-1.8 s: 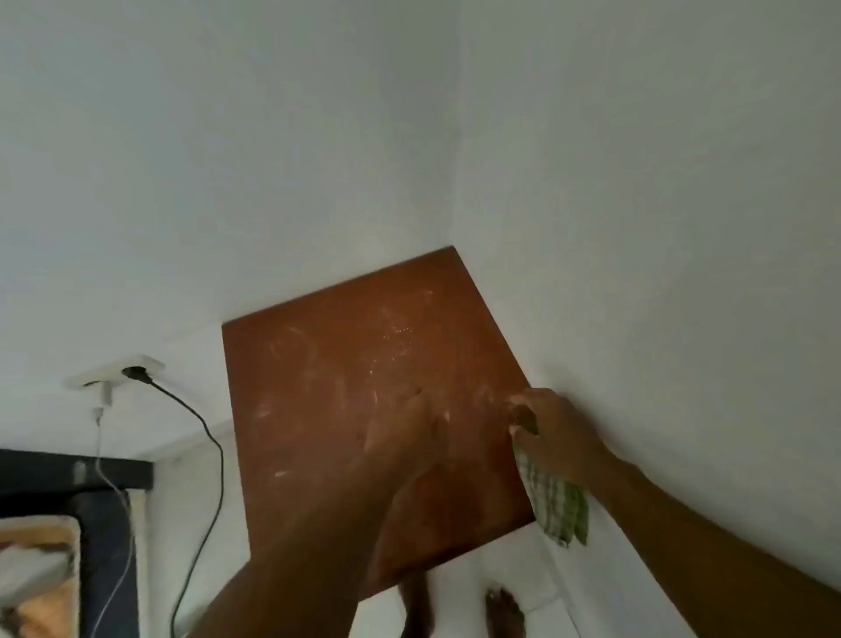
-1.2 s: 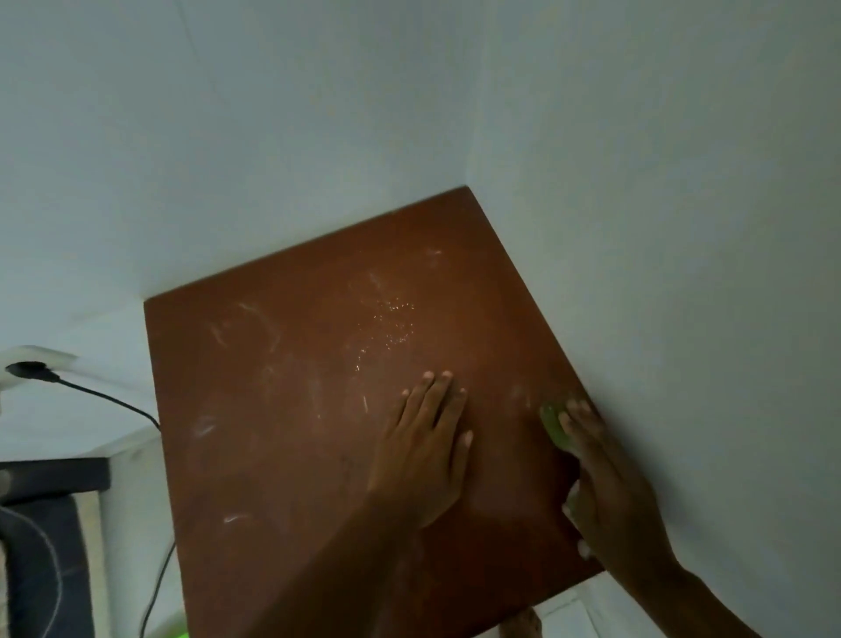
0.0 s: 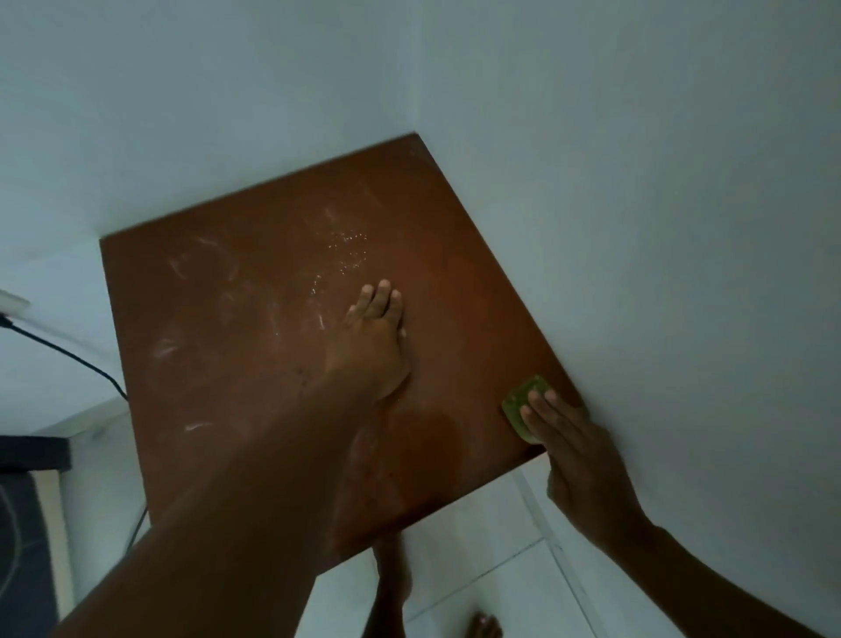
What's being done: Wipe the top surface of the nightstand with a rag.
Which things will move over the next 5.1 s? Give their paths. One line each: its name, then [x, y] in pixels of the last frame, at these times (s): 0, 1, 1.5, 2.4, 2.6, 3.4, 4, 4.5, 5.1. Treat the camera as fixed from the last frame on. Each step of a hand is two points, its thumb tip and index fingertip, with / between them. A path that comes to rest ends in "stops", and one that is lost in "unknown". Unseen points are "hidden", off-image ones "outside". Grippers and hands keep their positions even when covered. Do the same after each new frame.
green plaid rag: [524, 409] [350, 178] [434, 388] [342, 205] [331, 207] [410, 482] [330, 226] [307, 282] [380, 548]
left hand: [402, 325]/[392, 285] [362, 337]/[357, 299] [357, 331]/[353, 294] [334, 377]/[328, 341] [333, 379]/[328, 341] [330, 371]/[326, 333] [300, 378]/[296, 335] [285, 381]/[300, 340] [288, 426]/[286, 379]
right hand: [561, 446]/[524, 405] [359, 210]/[358, 180] [466, 421]/[434, 389] [331, 183]/[329, 170] [328, 204]/[327, 175] [476, 524]/[409, 486] [318, 188]/[296, 179] [331, 306]/[314, 272] [449, 572]/[379, 555]

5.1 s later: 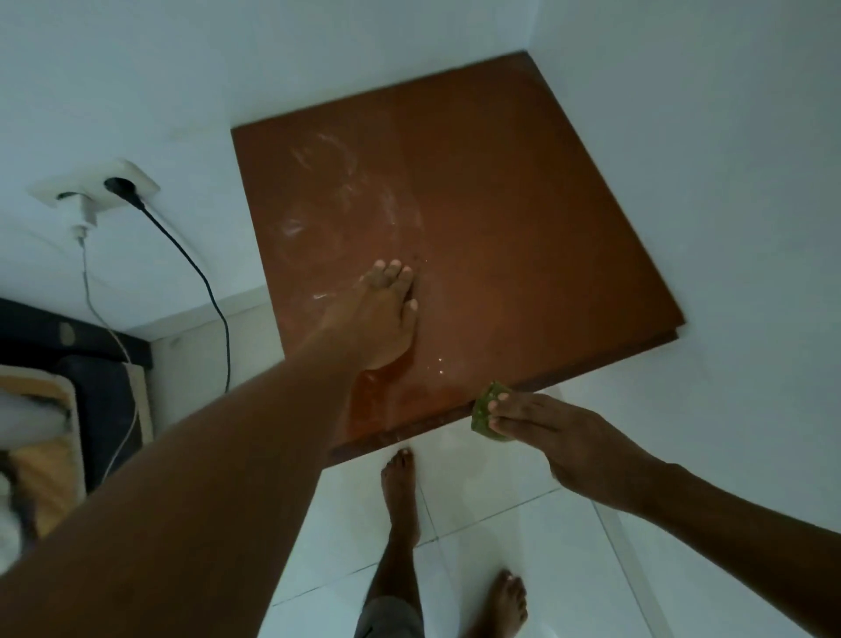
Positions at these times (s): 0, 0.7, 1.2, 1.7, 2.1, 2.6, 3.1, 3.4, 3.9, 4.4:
green plaid rag: [486, 413] [390, 102] [389, 191] [428, 361] [408, 312] [373, 124] [350, 215] [373, 341] [375, 350] [336, 125]
left hand: [414, 297]/[406, 262] [351, 242]/[352, 218] [352, 247]/[353, 227] [365, 314]/[354, 276] [349, 325]/[341, 285] [328, 265]/[324, 231] [318, 268]/[323, 235] [321, 268]/[320, 231] [297, 332]/[299, 291] [281, 253]/[293, 222]
right hand: [545, 440]/[490, 413] [418, 119]/[388, 93] [410, 211]/[391, 185] [467, 386]/[426, 361] [457, 335]/[412, 299] [377, 123]/[360, 97] [373, 235]/[354, 209] [407, 364]/[371, 338] [422, 363]/[372, 343] [350, 133]/[326, 106]

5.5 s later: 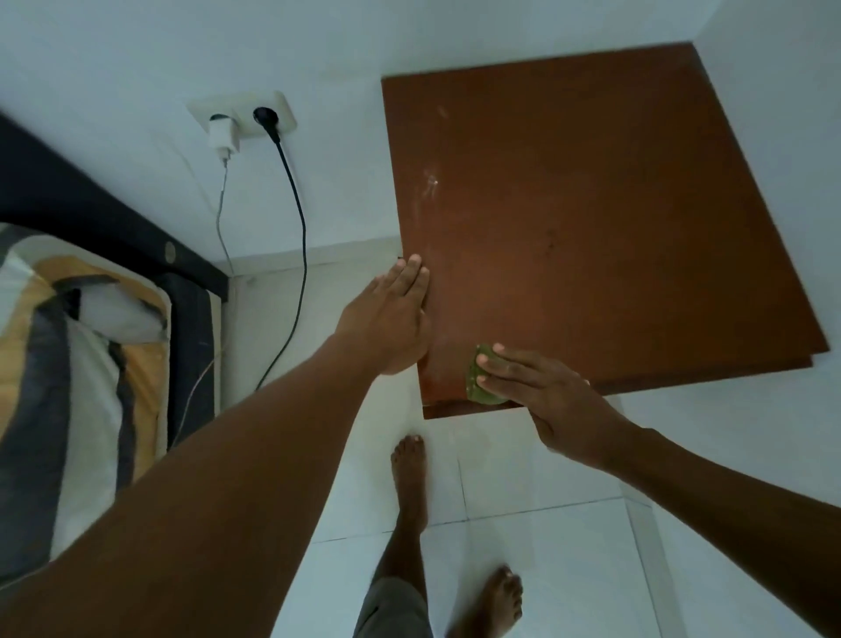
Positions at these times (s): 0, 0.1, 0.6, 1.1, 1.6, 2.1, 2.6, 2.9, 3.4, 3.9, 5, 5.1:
green plaid rag: [482, 376] [484, 405] [468, 93] [408, 121] [429, 242] [459, 422] [429, 125] [384, 115] [409, 229] [431, 401] [414, 223] [412, 254]
left hand: [423, 305]/[422, 262] [419, 318]/[419, 275] [407, 231]/[416, 200] [400, 238]/[416, 205] [399, 306]/[409, 261] [409, 374]/[417, 322] [375, 266]/[398, 232] [375, 263]/[398, 228] [373, 267]/[398, 228] [395, 307]/[403, 258] [380, 324]/[404, 275] [380, 325]/[405, 275]
right hand: [531, 404]/[482, 375] [537, 431]/[486, 412] [488, 96]/[460, 79] [425, 134]/[410, 109] [457, 258]/[426, 233] [513, 448]/[461, 442] [442, 123]/[418, 99] [393, 135]/[393, 102] [426, 258]/[416, 226] [484, 442]/[433, 406] [428, 261]/[417, 226] [433, 289]/[418, 254]

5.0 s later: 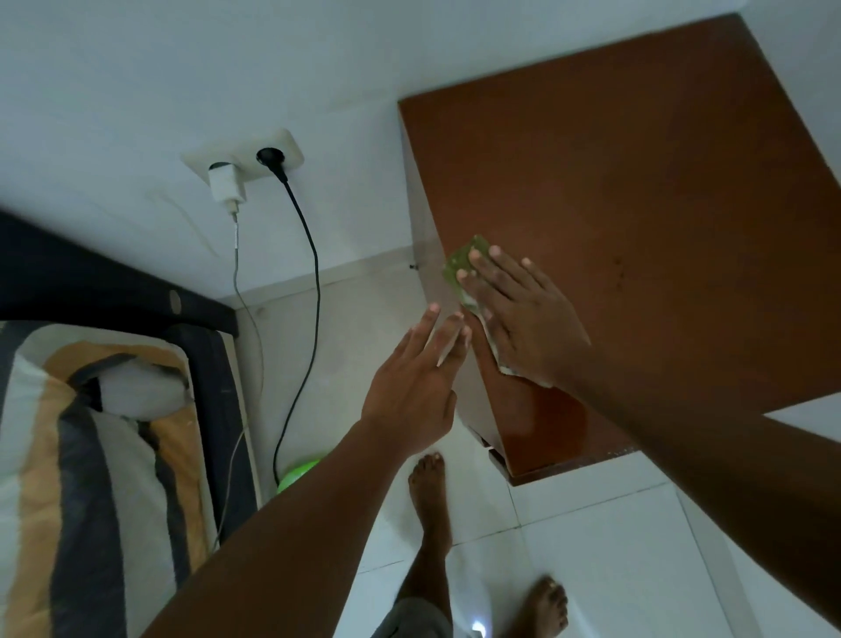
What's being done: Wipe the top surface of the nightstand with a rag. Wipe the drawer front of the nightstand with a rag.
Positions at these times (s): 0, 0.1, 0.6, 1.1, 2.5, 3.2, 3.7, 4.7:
green plaid rag: [467, 270] [470, 305] [545, 498] [487, 136] [498, 351] [568, 426] [624, 450] [634, 415]
wooden drawer with lock: [710, 413] [710, 413] [710, 413] [710, 413] [710, 413] [710, 413] [710, 413] [721, 427]
left hand: [445, 387]/[461, 327] [445, 387]/[463, 328] [465, 400]/[472, 330] [432, 280]/[446, 219] [484, 461]/[489, 384] [539, 547]/[552, 468] [529, 561]/[546, 489] [571, 495]/[548, 447]
right hand: [489, 312]/[469, 271] [500, 343]/[474, 303] [594, 520]/[550, 507] [503, 141]/[482, 113] [534, 386]/[496, 357] [605, 470]/[570, 434] [656, 500]/[631, 452] [643, 445]/[641, 411]

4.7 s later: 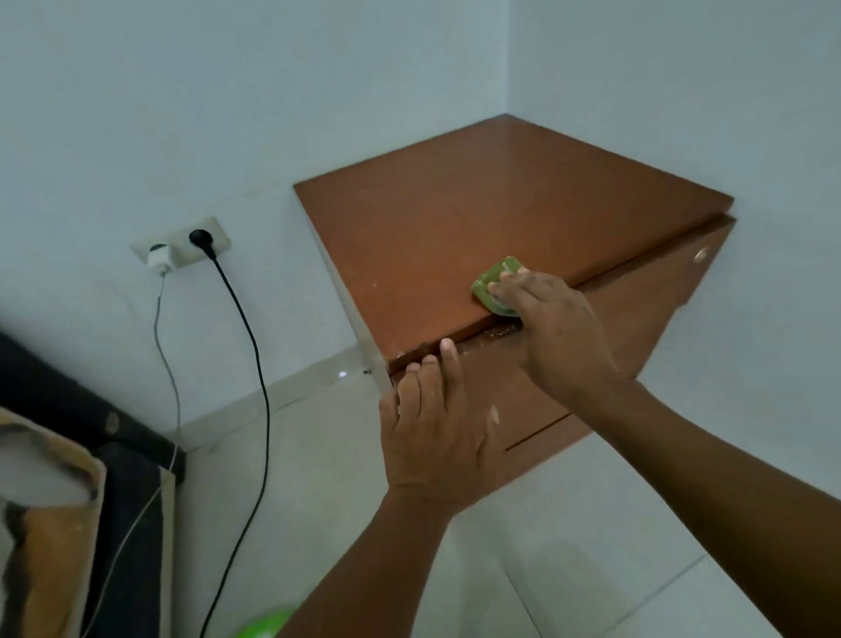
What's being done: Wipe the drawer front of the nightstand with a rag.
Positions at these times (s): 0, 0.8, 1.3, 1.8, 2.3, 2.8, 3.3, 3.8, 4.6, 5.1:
green plaid rag: [497, 289] [510, 301] [509, 299] [424, 350] [448, 350] [478, 361] [567, 315] [539, 331] [676, 243] [684, 239]
wooden drawer with lock: [605, 305] [613, 305] [608, 322] [605, 323] [611, 320] [586, 318] stops
left hand: [481, 408]/[435, 352] [493, 406]/[441, 350] [476, 427]/[443, 370] [444, 447]/[405, 375] [450, 451]/[417, 378] [474, 440]/[441, 375] [506, 420]/[463, 347] [509, 396]/[470, 329] [555, 393]/[575, 299] [611, 365]/[635, 274]
right hand: [525, 324]/[497, 280] [539, 311]/[495, 282] [533, 312]/[494, 277] [454, 346]/[405, 354] [481, 343]/[435, 341] [499, 382]/[476, 347] [583, 330]/[568, 302] [553, 350]/[535, 314] [689, 265]/[679, 242] [685, 263]/[681, 241]

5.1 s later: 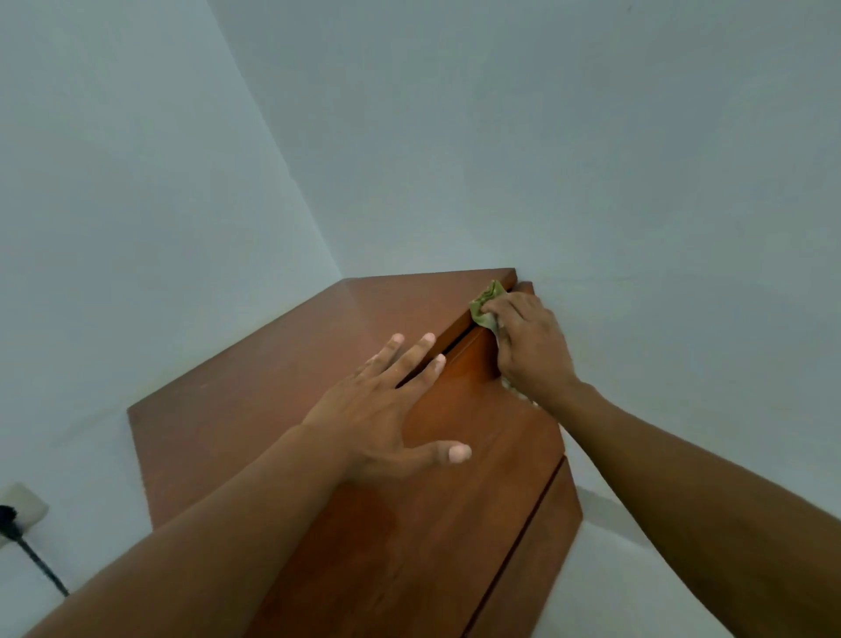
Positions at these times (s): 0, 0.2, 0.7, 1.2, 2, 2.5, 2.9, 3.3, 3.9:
green plaid rag: [489, 309] [510, 288] [480, 338] [489, 359] [474, 360] [504, 419] [303, 561] [410, 422] [292, 548]
wooden drawer with lock: [453, 401] [453, 401] [435, 412] [429, 426] stops
left hand: [461, 452]/[446, 352] [464, 451]/[445, 351] [465, 449]/[445, 351] [461, 446]/[443, 347] [448, 436]/[445, 353] [422, 435]/[447, 362] [263, 558]/[297, 483] [276, 549]/[308, 472] [280, 557]/[311, 472]
right hand: [502, 328]/[489, 312] [528, 309]/[514, 289] [473, 364]/[487, 323] [491, 375]/[500, 345] [471, 389]/[487, 352] [522, 418]/[515, 399] [304, 606]/[320, 535] [396, 460]/[429, 417] [277, 598]/[309, 521]

